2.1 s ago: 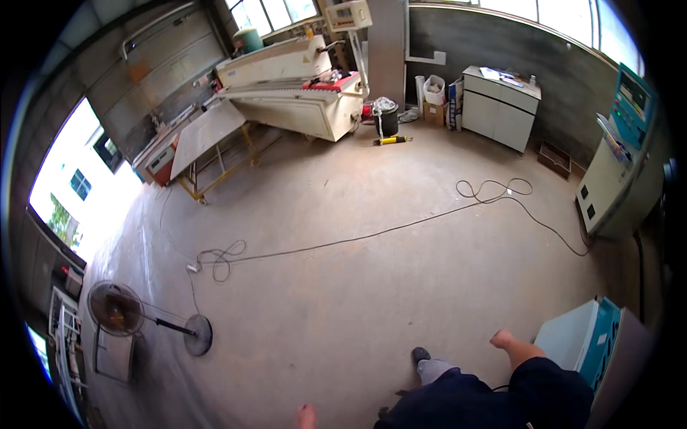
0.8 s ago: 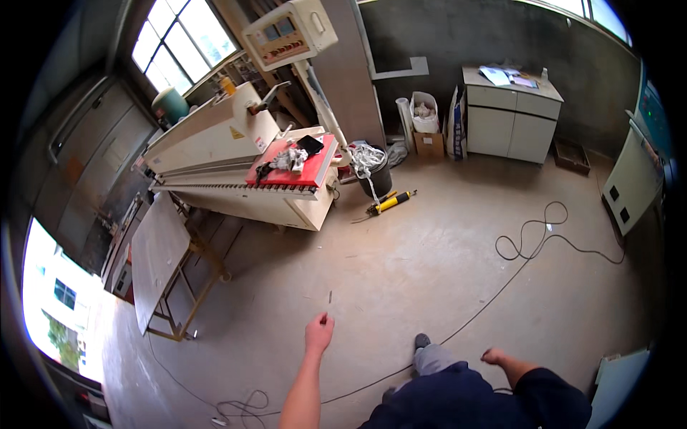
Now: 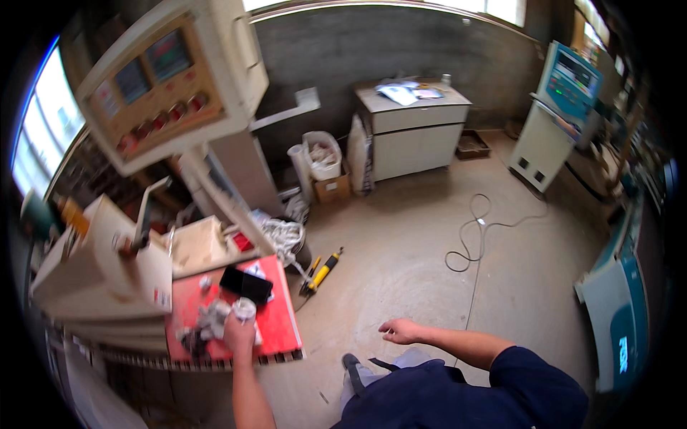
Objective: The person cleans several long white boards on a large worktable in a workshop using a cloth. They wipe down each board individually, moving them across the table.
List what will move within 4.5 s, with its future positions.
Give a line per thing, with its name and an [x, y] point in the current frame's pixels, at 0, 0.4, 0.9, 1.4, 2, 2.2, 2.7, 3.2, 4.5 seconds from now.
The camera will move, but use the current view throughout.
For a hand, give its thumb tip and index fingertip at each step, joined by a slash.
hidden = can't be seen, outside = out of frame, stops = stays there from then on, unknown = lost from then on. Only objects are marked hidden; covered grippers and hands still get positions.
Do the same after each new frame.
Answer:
pair of white work gloves: [223, 316] [178, 305] [299, 361] [289, 376] [382, 329] [416, 365] [561, 414] outside hidden
left hand: [250, 318]/[238, 311] [159, 305]/[155, 298] [296, 354]/[284, 342] [322, 370]/[283, 360] [361, 341]/[362, 325] [380, 358]/[386, 348] [466, 364]/[472, 364] [526, 378]/[526, 381] unknown
right hand: [384, 338]/[381, 330] [387, 320]/[385, 314] [352, 368]/[321, 348] [321, 349]/[315, 354] [382, 332]/[367, 329] [417, 361]/[401, 354] [557, 415]/[556, 408] outside unknown

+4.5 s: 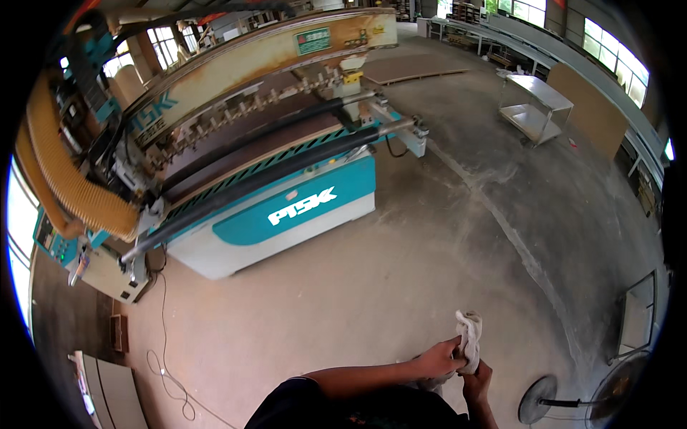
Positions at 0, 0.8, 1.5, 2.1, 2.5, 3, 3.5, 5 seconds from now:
pair of white work gloves: [468, 341] [482, 142] [461, 92] [425, 58] [393, 51] [357, 45] [324, 44] [267, 54]
long narrow white board: hidden hidden hidden hidden hidden hidden [288, 25] [251, 49]
left hand: [465, 361]/[468, 345] [500, 140]/[489, 146] [461, 90]/[459, 91] [424, 54]/[426, 55] [396, 48]/[390, 49] [357, 41]/[356, 42] [324, 42]/[323, 43] [254, 64]/[251, 65]
right hand: [460, 366]/[460, 362] [500, 149]/[501, 149] [464, 92]/[466, 92] [424, 59]/[422, 56] [393, 53]/[392, 53] [359, 46]/[356, 45] [326, 44]/[325, 44] [264, 58]/[260, 59]

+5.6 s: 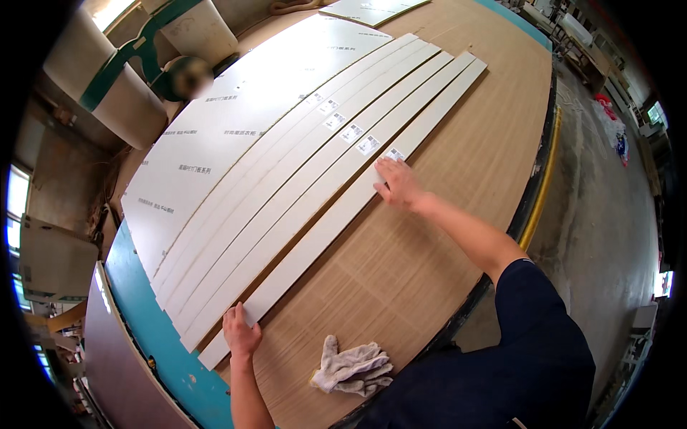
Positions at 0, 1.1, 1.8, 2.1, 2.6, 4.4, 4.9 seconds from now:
long narrow white board: [349, 206] [320, 303] [305, 342] [282, 369] [288, 361] [314, 325] [370, 263]
clear protective plastic film: hidden hidden hidden hidden hidden [390, 215] [446, 173]
left hand: [253, 325]/[238, 305] [265, 381]/[241, 376] [290, 374]/[261, 369] [285, 371]/[251, 365] [287, 371]/[250, 367] [283, 371]/[247, 361] [273, 397]/[251, 384]
right hand: [376, 187]/[378, 161] [377, 269]/[361, 250] [363, 265]/[346, 252] [266, 357]/[265, 355] [268, 359]/[268, 357] [405, 171]/[417, 180] [439, 187]/[453, 172]

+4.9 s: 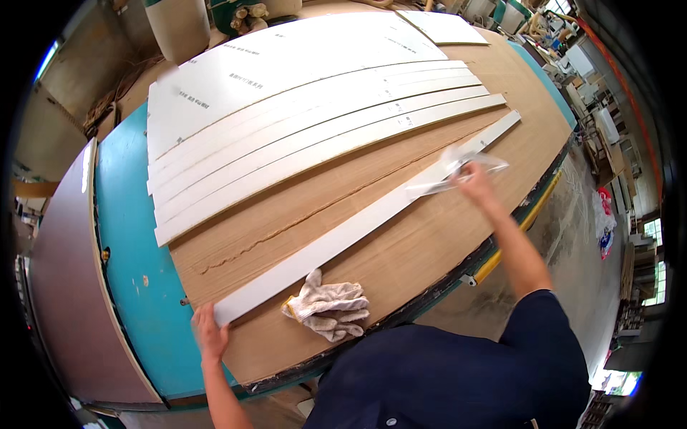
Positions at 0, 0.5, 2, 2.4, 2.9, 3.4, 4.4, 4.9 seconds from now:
long narrow white board: [381, 211] [365, 223] [374, 226] stops
long narrow white board: [338, 145] [338, 145] [338, 145] [330, 166] [357, 181] [363, 193] [289, 230] [288, 228]
clear protective plastic film: [459, 169] [391, 216] [444, 188] [456, 204] [464, 192] [575, 203] [248, 255] [243, 250]
left hand: [226, 327]/[210, 304] [314, 273]/[301, 250] [167, 238]/[147, 226] [168, 265]/[156, 241] [174, 294]/[172, 284] [231, 285]/[206, 256] [224, 284]/[206, 265] [223, 285]/[199, 263]
right hand: [451, 177]/[465, 172] [368, 225]/[375, 230] [462, 177]/[467, 178] [469, 230]/[487, 218] [470, 203]/[472, 202] [591, 169]/[593, 163] [225, 286]/[225, 285] [217, 273]/[223, 271]

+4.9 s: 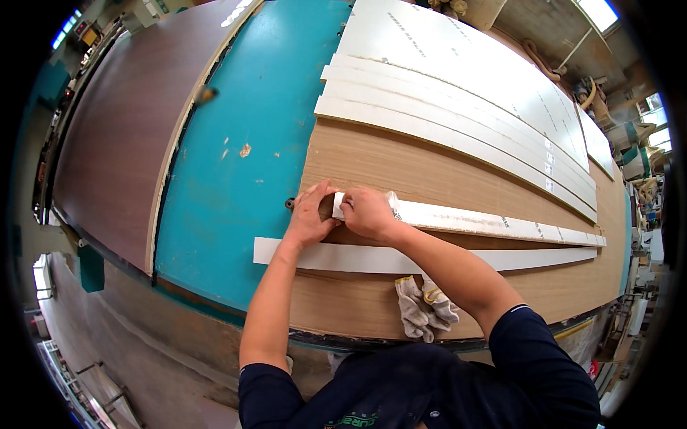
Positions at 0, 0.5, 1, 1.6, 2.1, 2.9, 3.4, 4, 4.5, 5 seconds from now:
long narrow white board: [467, 221] [470, 223] [493, 231] [484, 222] [500, 222] [478, 232] stops
long narrow white board: [462, 145] [462, 145] [462, 145] [462, 145] [462, 145] [462, 145] [488, 192] [464, 196] [477, 200] [476, 198]
clear protective plastic film: [389, 204] [384, 202] [643, 273] [496, 251] hidden [532, 295] [533, 290] [490, 234] [405, 186] [398, 192]
left hand: [335, 219]/[329, 181] [333, 219]/[329, 181] [317, 223]/[329, 188] [437, 255]/[436, 220] [449, 258]/[443, 222] [305, 113]/[289, 95] [295, 138]/[296, 133] [351, 178]/[358, 161] [354, 176]/[354, 163] [347, 184]/[349, 155]

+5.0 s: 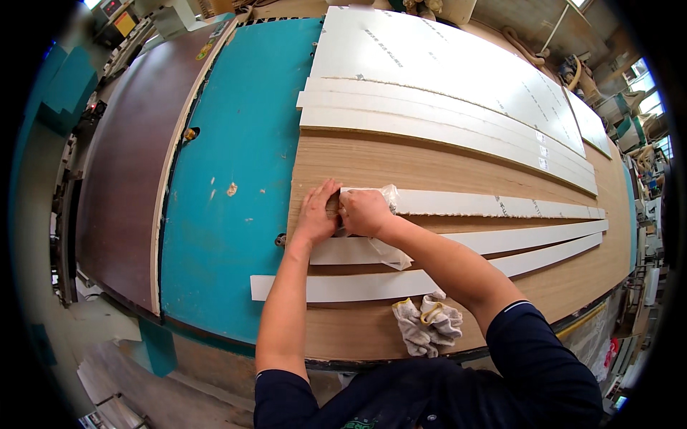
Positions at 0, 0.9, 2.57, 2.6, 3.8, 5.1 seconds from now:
long narrow white board: [472, 205] [486, 209] [537, 213] stops
long narrow white board: [451, 135] [451, 135] [451, 135] [451, 135] [444, 148] [463, 185]
clear protective plastic film: [389, 214] [417, 234] [638, 263] [623, 259] [521, 269] [518, 317]
left hand: [337, 212]/[336, 182] [352, 215]/[352, 182] [500, 249]/[494, 198] [515, 257]/[511, 201] [320, 125]/[297, 113] [312, 186]/[325, 164]
right hand: [343, 212]/[348, 209] [406, 189]/[405, 189] [643, 271]/[640, 272] [621, 276]/[619, 277] [525, 271]/[523, 255] [503, 322]/[509, 311]

